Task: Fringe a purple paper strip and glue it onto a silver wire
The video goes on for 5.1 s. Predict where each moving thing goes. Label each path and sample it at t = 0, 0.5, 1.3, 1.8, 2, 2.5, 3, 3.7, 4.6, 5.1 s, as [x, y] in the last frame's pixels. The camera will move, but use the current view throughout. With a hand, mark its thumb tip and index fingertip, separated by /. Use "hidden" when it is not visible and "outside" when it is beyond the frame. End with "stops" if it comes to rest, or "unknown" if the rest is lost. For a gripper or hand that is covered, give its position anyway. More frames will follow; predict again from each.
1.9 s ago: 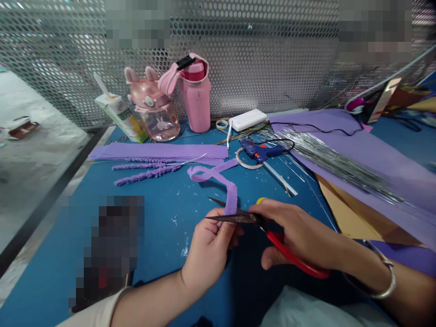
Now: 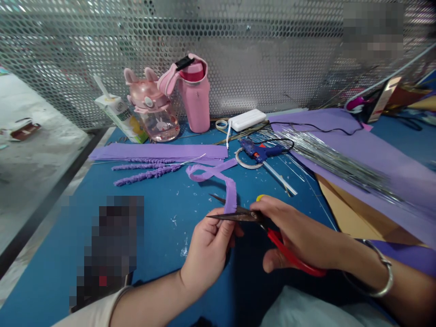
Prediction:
left hand: [235, 215]/[239, 221] [236, 217]/[240, 226] [233, 216]/[235, 230] [235, 213]/[238, 229] [234, 212]/[236, 221] [235, 215]/[240, 222] [235, 215]/[239, 225] stops
right hand: [261, 268]/[254, 223] [261, 272]/[249, 222] [256, 252]/[254, 225] [265, 266]/[252, 220] [274, 278]/[252, 219] [266, 277]/[249, 222] [259, 265]/[254, 229] [268, 272]/[251, 218] [260, 261]/[256, 228] [272, 276]/[257, 224]

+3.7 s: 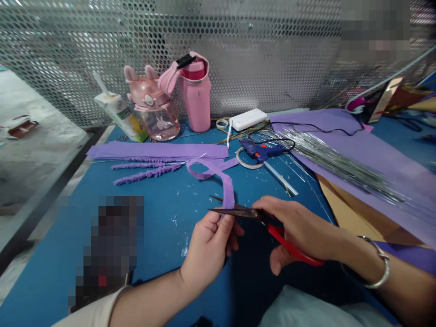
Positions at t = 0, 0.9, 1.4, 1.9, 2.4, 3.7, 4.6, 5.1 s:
right hand: [269, 273]/[252, 219] [262, 261]/[257, 228] [273, 277]/[258, 224] [270, 279]/[252, 225] [261, 261]/[259, 230] [264, 267]/[254, 227] [276, 281]/[255, 220] [282, 288]/[253, 222]

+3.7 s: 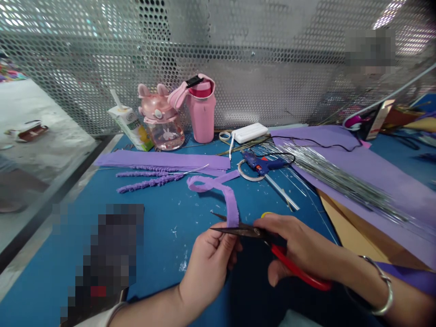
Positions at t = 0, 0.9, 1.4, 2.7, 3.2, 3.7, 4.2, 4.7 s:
narrow purple paper strip: [211, 183] [208, 178] [211, 181] [211, 176] [214, 178] [213, 179] [220, 174] [215, 176]
right hand: [266, 287]/[256, 242] [279, 304]/[256, 236] [285, 312]/[255, 237] [291, 319]/[258, 240] [285, 313]/[256, 240] [268, 289]/[260, 247] [266, 276]/[260, 240] [285, 305]/[259, 232]

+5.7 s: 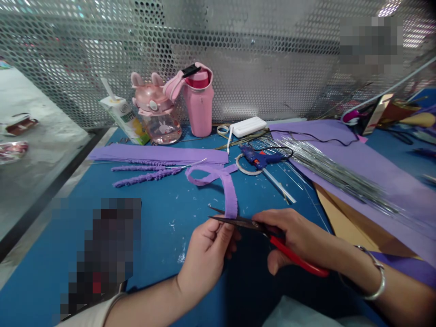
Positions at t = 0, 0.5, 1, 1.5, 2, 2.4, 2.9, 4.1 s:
right hand: [264, 276]/[259, 239] [269, 278]/[256, 231] [278, 294]/[254, 229] [265, 276]/[255, 234] [263, 262]/[259, 234] [278, 286]/[256, 226] [272, 284]/[254, 233] [268, 274]/[261, 238]

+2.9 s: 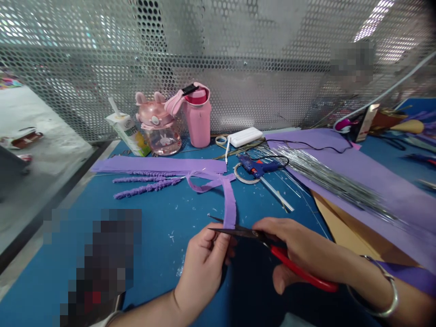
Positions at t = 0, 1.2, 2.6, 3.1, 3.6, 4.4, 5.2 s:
red and yellow scissors: [265, 238] [267, 239] hidden hidden hidden [362, 225] [362, 225]
narrow purple paper strip: [215, 177] [217, 178] [208, 189] [209, 191] [227, 202] [267, 281] [256, 274]
left hand: [230, 231]/[235, 237] [230, 230]/[235, 242] [241, 250]/[246, 265] [240, 248]/[244, 267] [264, 291]/[269, 314] [237, 231]/[242, 231] [242, 231]/[237, 236]
right hand: [272, 297]/[253, 243] [268, 286]/[261, 248] unknown

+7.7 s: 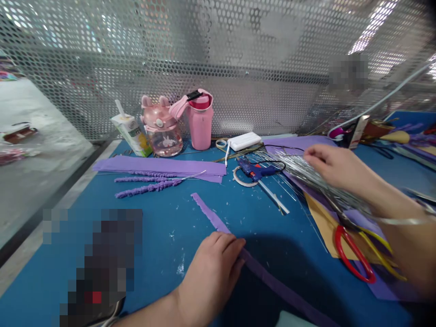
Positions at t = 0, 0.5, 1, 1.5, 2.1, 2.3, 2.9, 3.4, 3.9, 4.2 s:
narrow purple paper strip: [260, 271] [260, 271] [260, 271] [257, 268] [259, 262] [266, 283] [260, 293] [270, 289] [272, 278] [277, 283]
single silver wire: [315, 163] [264, 242] [256, 251] [270, 237] [289, 294] [282, 266] [269, 216] [266, 225] [271, 231] [282, 237]
left hand: [239, 259]/[247, 243] [230, 234]/[233, 219] [226, 232]/[230, 228] [231, 247]/[226, 222] [247, 271]/[239, 229] [240, 281]/[240, 248] [241, 284]/[242, 261] [220, 269]/[231, 271] [235, 266]/[246, 256] [233, 252]/[234, 226]
right hand: [301, 160]/[301, 164] [254, 238]/[257, 246] [241, 242]/[246, 248] [257, 235]/[259, 241] [285, 295]/[284, 298] [319, 312]/[319, 320] [239, 189]/[241, 193] [246, 217]/[247, 226] [260, 226]/[262, 237] [298, 245]/[304, 255]

